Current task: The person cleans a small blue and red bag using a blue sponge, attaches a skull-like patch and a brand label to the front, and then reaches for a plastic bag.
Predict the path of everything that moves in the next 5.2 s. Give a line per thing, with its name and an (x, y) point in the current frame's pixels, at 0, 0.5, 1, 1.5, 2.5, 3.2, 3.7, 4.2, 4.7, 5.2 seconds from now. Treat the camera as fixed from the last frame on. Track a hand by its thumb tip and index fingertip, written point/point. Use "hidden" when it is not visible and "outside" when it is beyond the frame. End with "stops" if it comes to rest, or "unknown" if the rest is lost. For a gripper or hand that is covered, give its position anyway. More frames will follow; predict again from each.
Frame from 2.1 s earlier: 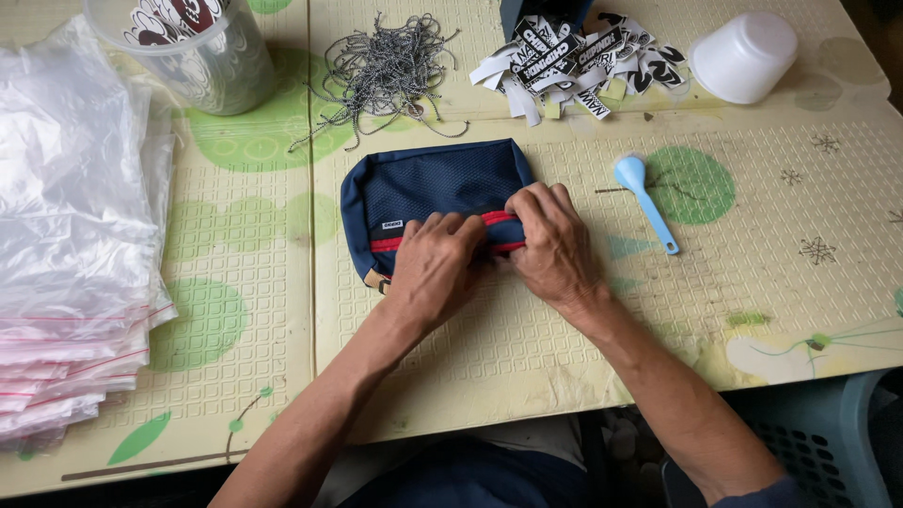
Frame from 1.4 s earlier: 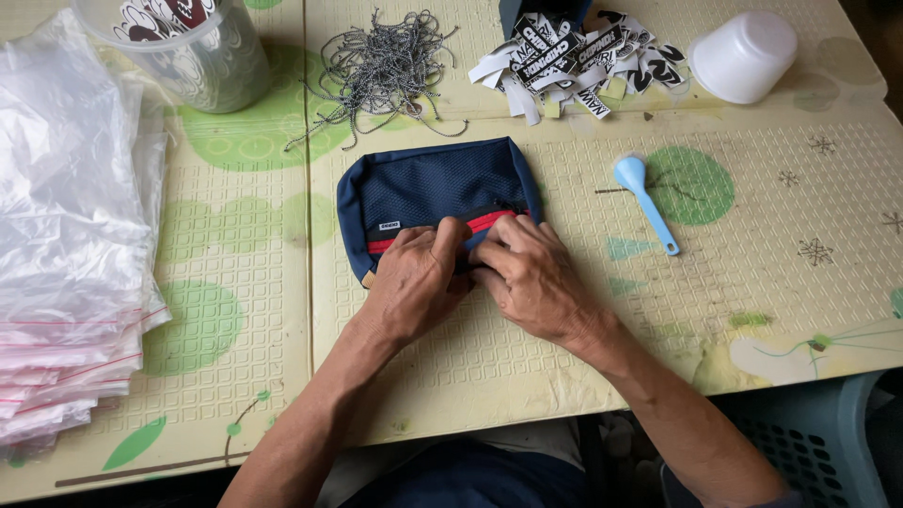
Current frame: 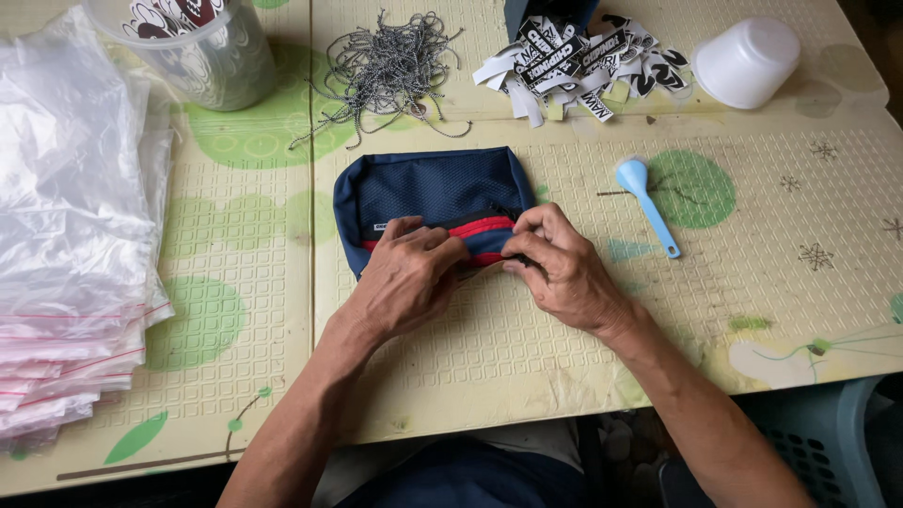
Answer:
thin gray string: (453, 134) (453, 134) (453, 134) (453, 134) (453, 134) (429, 121) (464, 59) (461, 148) (453, 140) (433, 140)
left hand: (459, 272)/(455, 264) (464, 273)/(458, 267) (458, 294)/(438, 251) (410, 223)/(364, 190) (366, 174)/(347, 178) (359, 159)/(334, 167) (336, 137)/(320, 150) (444, 136)/(459, 135) (446, 146)/(453, 145) (423, 122)/(424, 118)
right hand: (508, 260)/(500, 251) (516, 254)/(515, 245) (502, 263)/(504, 247) (464, 255)/(474, 202) (457, 253)/(471, 192) (433, 118)/(437, 126) (458, 58)/(461, 65) (450, 132)/(463, 153) (450, 119)/(456, 129) (441, 125)/(443, 135)

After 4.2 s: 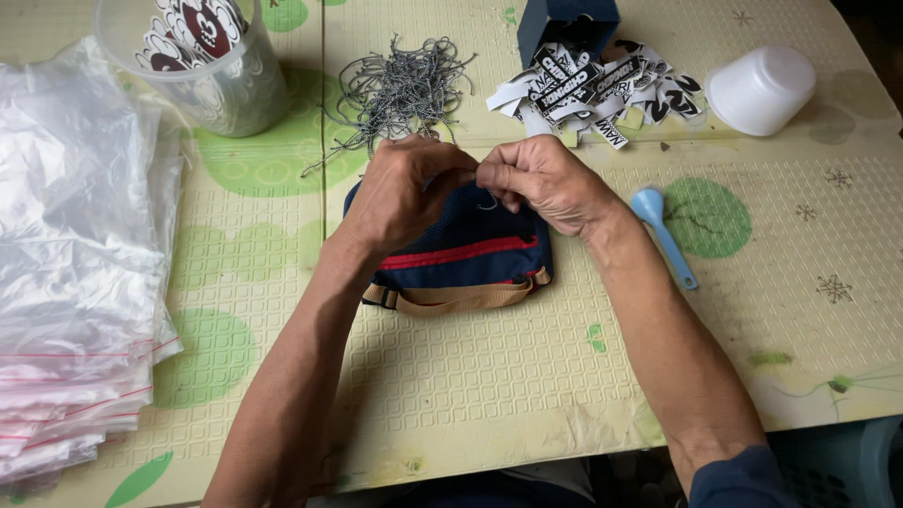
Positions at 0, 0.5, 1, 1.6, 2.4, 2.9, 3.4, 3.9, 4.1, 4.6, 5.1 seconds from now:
thin gray string: (484, 183) (474, 172) (453, 173) (457, 178) (447, 168) (445, 176) (443, 176) (441, 178) (445, 181) (442, 179) (479, 187)
left hand: (466, 170)/(482, 170) (467, 179)/(473, 178) (444, 156)/(444, 150) (457, 172)/(452, 155) (434, 151)/(430, 140) (437, 153)/(426, 140) (431, 154)/(423, 141) (429, 152)/(423, 148) (436, 171)/(429, 159) (433, 166)/(417, 154) (483, 179)/(475, 164)
right hand: (472, 168)/(485, 188) (471, 152)/(476, 161) (463, 159)/(464, 168) (456, 165)/(461, 175) (457, 176)/(455, 176) (455, 181)/(452, 180) (455, 180)/(453, 182) (456, 181)/(455, 181) (457, 182)/(454, 182) (454, 186)/(452, 184) (466, 194)/(472, 156)

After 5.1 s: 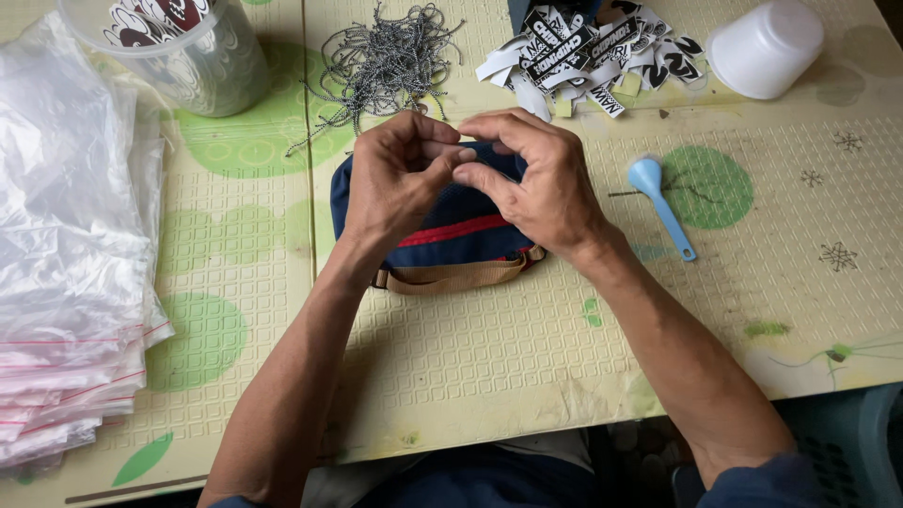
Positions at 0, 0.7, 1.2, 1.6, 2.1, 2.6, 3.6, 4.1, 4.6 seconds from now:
thin gray string: (464, 159) (536, 231) (529, 248) (526, 252) (521, 252) stops
left hand: (469, 152)/(460, 137) (520, 226)/(510, 213) (514, 277)/(522, 247) (505, 246)/(513, 233) (508, 248)/(513, 232) (504, 250)/(510, 232) (495, 251)/(502, 221) (488, 251)/(492, 216) (494, 253)/(493, 211)
right hand: (450, 168)/(454, 127) (548, 228)/(545, 230) (534, 247)/(530, 251) (531, 248)/(528, 254) (525, 247)/(525, 253) (517, 253)/(516, 258) (516, 247)/(514, 250) (510, 250)/(506, 256) (510, 253)/(505, 259)

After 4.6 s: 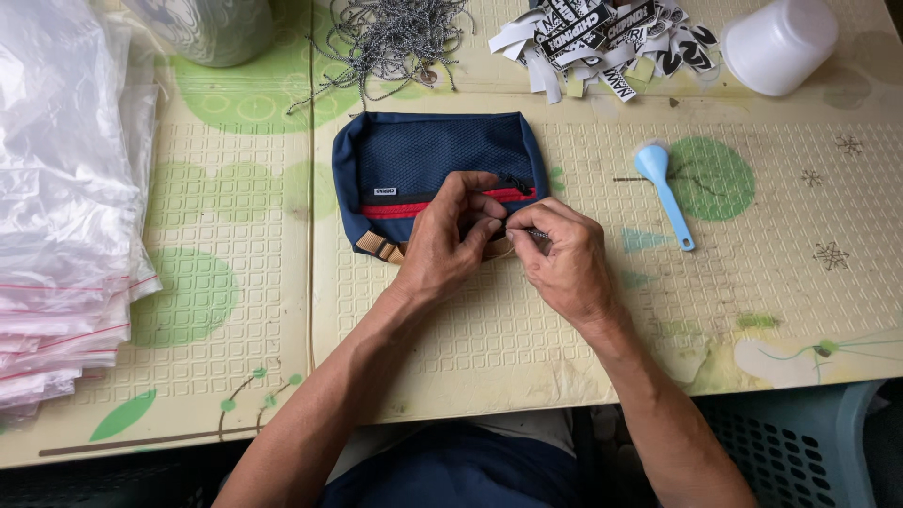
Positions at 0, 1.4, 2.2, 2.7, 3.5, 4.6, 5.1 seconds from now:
left hand: (496, 228)/(499, 184) (496, 232)/(500, 189) (501, 236)/(502, 195) (498, 237)/(501, 197) (495, 230)/(499, 202) (498, 225)/(495, 208) (480, 202)/(480, 187)
right hand: (513, 228)/(508, 233) (514, 229)/(526, 217) (515, 229)/(528, 218) (514, 228)/(526, 217) (513, 236)/(514, 233) (515, 226)/(519, 228) (513, 229)/(518, 224)

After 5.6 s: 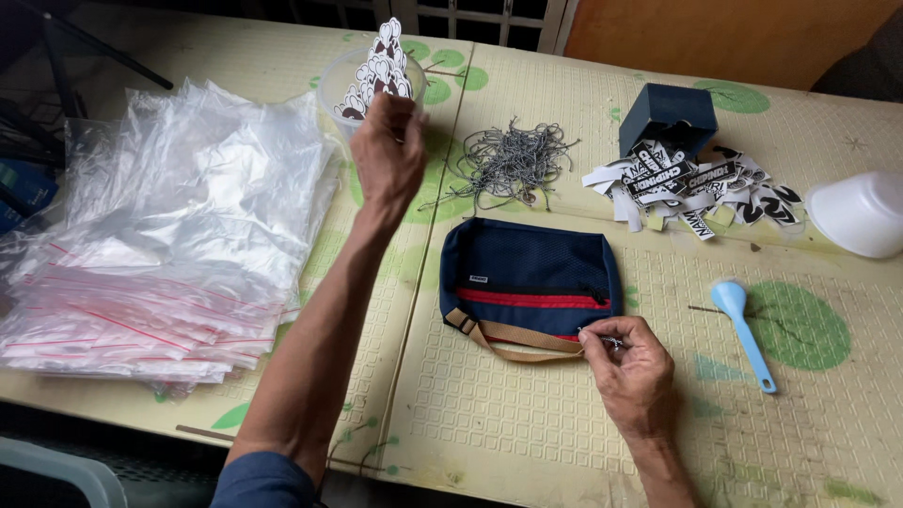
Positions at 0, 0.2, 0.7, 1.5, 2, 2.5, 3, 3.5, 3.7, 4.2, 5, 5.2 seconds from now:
thin gray string: (608, 341) (614, 346) (612, 345) (613, 348) (625, 342) (628, 343) stops
brown and white cartoon tag: hidden hidden (398, 86) (431, 70) (577, 313) (595, 309) (600, 317) (598, 320) (599, 321) stops
left hand: (420, 114)/(413, 114) (398, 79)/(391, 43) (403, 94)/(373, 65) (419, 42)/(423, 9) (577, 312)/(577, 306) (575, 321)/(591, 308) (580, 329)/(602, 322) (580, 332)/(596, 324) (581, 336)/(597, 328) stops
right hand: (585, 333)/(591, 332) (591, 337)/(598, 336) (591, 337)/(598, 336) (589, 336)/(596, 340) (599, 329)/(614, 325) (604, 334)/(619, 332) (614, 325)/(632, 332) stops

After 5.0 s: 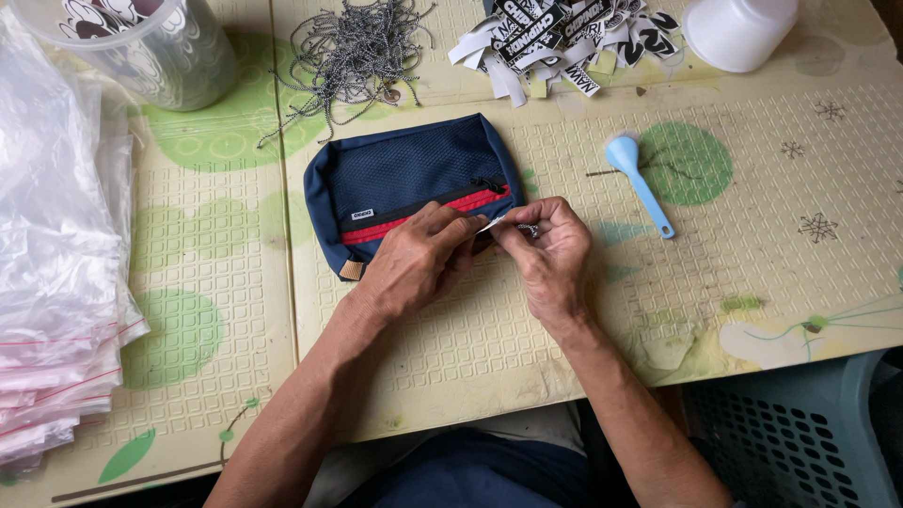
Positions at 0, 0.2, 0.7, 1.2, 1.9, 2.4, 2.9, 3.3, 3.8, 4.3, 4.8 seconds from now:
thin gray string: (523, 229) (524, 228) (521, 228) (521, 228) (524, 225) (525, 227) (516, 236) (494, 230) (503, 232) (512, 216) (493, 225)
brown and white cartoon tag: (484, 226) (483, 224) (483, 226) (483, 232) (477, 242) (483, 247) (473, 237) (468, 220) stops
left hand: (465, 241)/(478, 234) (466, 239)/(476, 231) (467, 241)/(476, 233) (470, 245)/(482, 226) (489, 274)/(487, 245) (485, 236)/(489, 206) (484, 254)/(477, 201) (471, 268)/(480, 228) (483, 234)/(484, 225) (481, 237)/(481, 228) (476, 232)/(478, 230)
right hand: (496, 222)/(519, 218) (496, 222)/(515, 217) (496, 223)/(513, 216) (499, 222)/(512, 214) (496, 226)/(509, 217) (499, 226)/(508, 217) (495, 230)/(501, 219) (492, 230)/(498, 222) (508, 239)/(504, 213) (514, 214)/(516, 198) (510, 220)/(502, 215)

